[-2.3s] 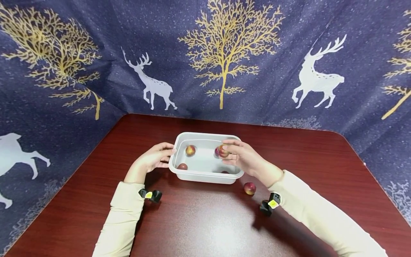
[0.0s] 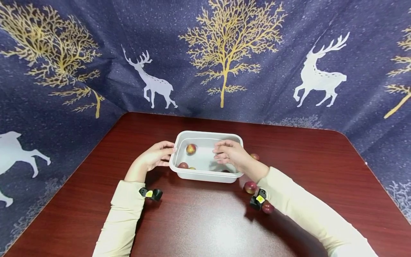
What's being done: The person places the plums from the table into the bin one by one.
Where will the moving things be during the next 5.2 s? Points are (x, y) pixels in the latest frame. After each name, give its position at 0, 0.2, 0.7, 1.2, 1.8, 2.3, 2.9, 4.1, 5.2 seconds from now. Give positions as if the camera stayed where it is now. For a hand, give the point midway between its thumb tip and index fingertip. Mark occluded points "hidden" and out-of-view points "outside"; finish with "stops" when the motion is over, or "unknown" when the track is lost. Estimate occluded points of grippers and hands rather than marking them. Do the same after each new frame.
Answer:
dark red plum: (268, 208) (268, 208) (268, 208) (268, 208) (268, 208) (268, 208) (268, 208) (267, 203) (259, 194)
right hand: (215, 147) (217, 147) (224, 150) (235, 152) (246, 168) (256, 182) (258, 196) (258, 205) (254, 192)

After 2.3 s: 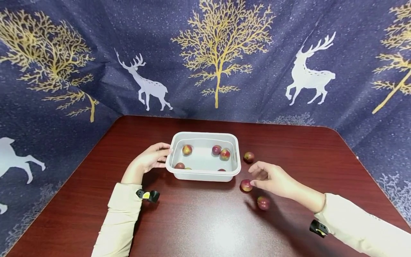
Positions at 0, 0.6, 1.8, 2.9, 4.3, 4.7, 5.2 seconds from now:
dark red plum: (263, 203) (263, 203) (261, 200) (254, 191) (238, 173) (235, 167) (224, 159)
right hand: (250, 179) (253, 193) (253, 202) (249, 189) (234, 169) (232, 162) (221, 154)

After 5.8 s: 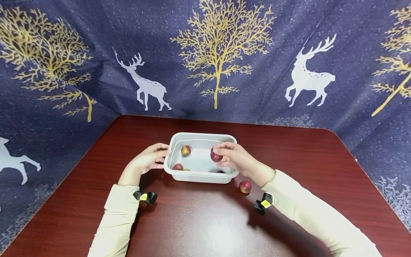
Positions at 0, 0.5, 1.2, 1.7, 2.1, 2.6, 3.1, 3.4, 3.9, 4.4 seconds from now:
dark red plum: (216, 155) (211, 156) (203, 161) (199, 172) stops
right hand: (213, 151) (207, 152) (203, 157) (204, 156) (205, 153) (210, 148) (218, 142) (224, 139) (238, 138) (247, 143)

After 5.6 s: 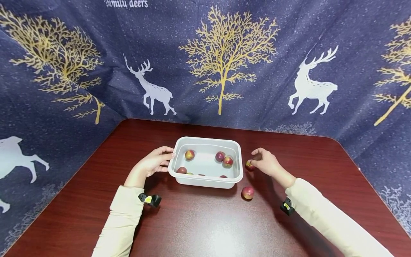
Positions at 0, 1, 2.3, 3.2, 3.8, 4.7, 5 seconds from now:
purple and yellow plum: (250, 165) (249, 165) (253, 159) (254, 145) (244, 142) (225, 152) (221, 154)
right hand: (251, 158) (247, 164) (251, 156) (251, 141) (240, 139) (222, 149) (218, 152)

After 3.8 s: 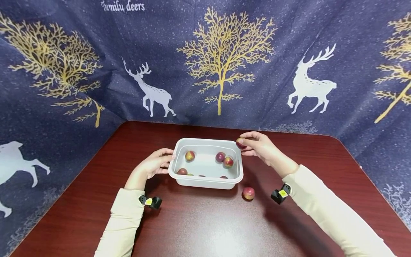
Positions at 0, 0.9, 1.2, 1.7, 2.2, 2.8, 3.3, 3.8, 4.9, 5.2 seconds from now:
purple and yellow plum: (241, 143) (222, 153) (219, 155) (209, 159) (207, 162) (202, 156) stops
right hand: (239, 139) (221, 150) (217, 153) (209, 156) (207, 160) (208, 159) (208, 157) (213, 152) (232, 157) (237, 160)

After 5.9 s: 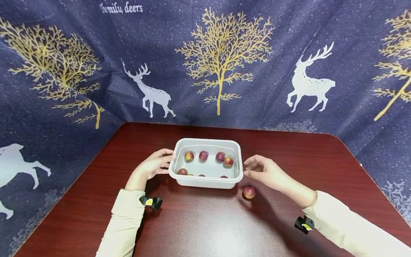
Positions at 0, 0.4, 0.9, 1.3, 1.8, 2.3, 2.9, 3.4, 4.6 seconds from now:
red and yellow plum: (249, 193) (249, 193) (247, 194) (246, 193) (246, 192) (247, 192) (249, 190) (251, 188) (252, 177)
right hand: (245, 169) (245, 178) (244, 188) (243, 192) (242, 194) (242, 193) (244, 190) (246, 186) (249, 174)

